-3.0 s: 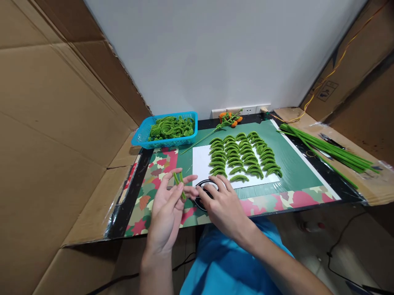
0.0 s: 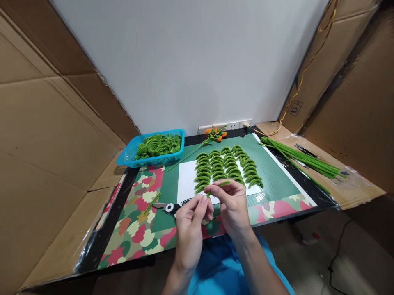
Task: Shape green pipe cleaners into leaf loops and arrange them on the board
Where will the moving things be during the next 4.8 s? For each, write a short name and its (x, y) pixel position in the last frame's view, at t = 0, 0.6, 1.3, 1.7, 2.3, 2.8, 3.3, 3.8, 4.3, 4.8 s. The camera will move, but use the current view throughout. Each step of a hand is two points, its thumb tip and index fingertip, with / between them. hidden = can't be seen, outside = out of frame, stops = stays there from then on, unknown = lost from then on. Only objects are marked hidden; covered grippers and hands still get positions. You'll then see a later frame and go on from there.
short green pipe cleaner piece: (217, 187) (211, 189) (211, 196) (213, 193) (216, 191) (219, 189) (218, 189) (215, 189) (215, 191) (209, 193)
left hand: (206, 196)/(211, 213) (205, 193)/(209, 212) (204, 196)/(201, 222) (208, 196)/(206, 221) (216, 196)/(222, 209) (216, 195)/(221, 200) (216, 197)/(219, 202) (211, 195)/(218, 206) (214, 198)/(219, 207) (209, 198)/(212, 199)
right hand: (209, 188)/(214, 186) (216, 184)/(215, 181) (218, 188)/(217, 184) (220, 183)/(218, 180) (215, 183)/(215, 189) (221, 179)/(219, 179) (221, 179)/(217, 178) (213, 186)/(211, 184) (216, 188)/(210, 183) (217, 195)/(203, 187)

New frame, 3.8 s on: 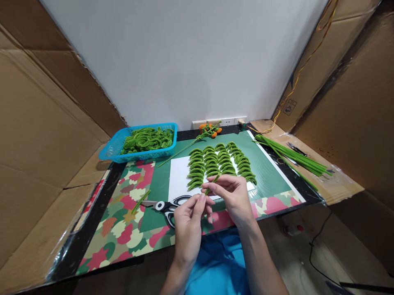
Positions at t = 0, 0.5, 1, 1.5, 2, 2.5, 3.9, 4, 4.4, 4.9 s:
short green pipe cleaner piece: (210, 187) (209, 189) (203, 191) (206, 188) (203, 197) (199, 196) (201, 199) (202, 200) (205, 203) (200, 200)
left hand: (205, 194)/(212, 205) (208, 196)/(214, 205) (203, 197)/(206, 197) (209, 198)/(203, 183) (202, 197)/(193, 184) (199, 196)/(187, 187) (200, 199)/(202, 200) (200, 199)/(203, 200) (201, 201)/(204, 201) (199, 199)/(201, 199)
right hand: (208, 184)/(206, 182) (210, 187)/(204, 181) (211, 194)/(197, 185) (211, 193)/(208, 193) (206, 200)/(207, 202) (202, 200)/(201, 204) (206, 199)/(207, 206) (206, 199)/(207, 207) (207, 208)/(209, 215) (202, 210)/(201, 211)

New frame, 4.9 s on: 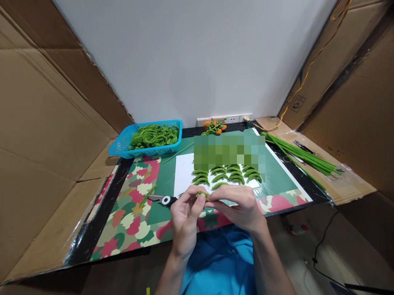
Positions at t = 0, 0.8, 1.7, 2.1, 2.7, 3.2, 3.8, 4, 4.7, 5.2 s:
short green pipe cleaner piece: (205, 195) (202, 194) (205, 195) (205, 195) (204, 195) (204, 192) (204, 191) (203, 190) (200, 187) (207, 192)
left hand: (203, 194)/(206, 194) (201, 192)/(202, 194) (203, 191)/(203, 197) (201, 192)/(200, 198) (200, 192)/(198, 198) (200, 189)/(200, 195) (200, 189)/(198, 195) (199, 187)/(198, 192) (202, 187)/(200, 188) (206, 189)/(207, 197)
right hand: (207, 204)/(206, 206) (207, 200)/(202, 198) (209, 194)/(207, 197) (209, 195)/(207, 196) (210, 194)/(207, 197) (210, 194)/(207, 193) (211, 190)/(207, 192) (210, 191)/(207, 192) (215, 189)/(203, 184) (215, 190)/(205, 192)

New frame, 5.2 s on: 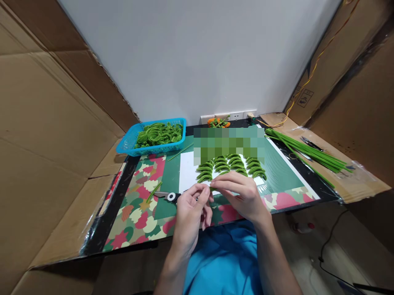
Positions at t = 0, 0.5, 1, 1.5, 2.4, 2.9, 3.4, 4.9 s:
short green pipe cleaner piece: (211, 188) (213, 188) (212, 183) (213, 185) (220, 191) (219, 192) (229, 211) (238, 207)
left hand: (210, 185)/(211, 193) (214, 187)/(213, 190) (212, 188)/(208, 186) (214, 188)/(212, 188) (216, 194)/(221, 195) (218, 194)/(219, 194) (227, 206)/(224, 212) (230, 219)/(244, 211)
right hand: (219, 187)/(209, 188) (217, 187)/(215, 191) (215, 186)/(211, 188) (218, 188)/(214, 191) (220, 191)/(222, 198) (223, 194)/(220, 197) (235, 213)/(228, 206) (236, 203)/(245, 219)

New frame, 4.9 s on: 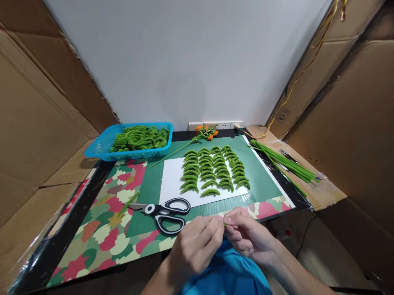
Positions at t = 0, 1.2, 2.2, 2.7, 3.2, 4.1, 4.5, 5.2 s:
black and white scissors: (157, 211) (157, 211) (157, 211) (157, 211) (157, 211) (157, 211) (157, 211) (138, 212)
short green pipe cleaner piece: (224, 221) (229, 226) (226, 217) (212, 215) (215, 214) (204, 213) (202, 213) (192, 200)
left hand: (215, 236)/(230, 226) (220, 232)/(234, 232) (216, 223)/(228, 227) (212, 217)/(212, 217) (214, 218)/(216, 224) (198, 220)/(204, 223) (196, 219)/(201, 223) (171, 220)/(178, 206)
right hand: (222, 217)/(231, 234) (230, 219)/(237, 238) (225, 212)/(233, 229) (218, 214)/(217, 224) (219, 216)/(214, 219) (207, 216)/(201, 218) (206, 216)/(199, 219) (197, 202)/(197, 209)

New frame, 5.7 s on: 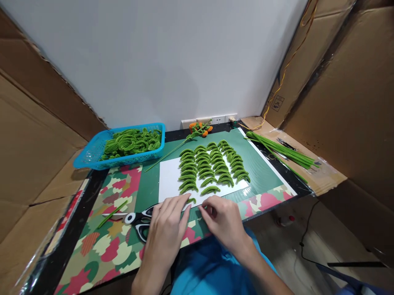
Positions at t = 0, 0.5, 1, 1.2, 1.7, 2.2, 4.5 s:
long green pipe cleaner: (288, 166) (288, 166) (289, 169) (290, 168) hidden (304, 185) (216, 225)
left hand: (189, 205)/(192, 195) (189, 203)/(192, 195) (186, 207)/(192, 199) (184, 210)/(192, 201) (224, 215)/(229, 200) (250, 229)/(248, 234) (212, 204)/(213, 211)
right hand: (202, 207)/(203, 214) (286, 162)/(285, 164) (271, 158)/(269, 159) (269, 156)/(267, 159) (284, 168)/(292, 158) (271, 189)/(279, 192) unknown

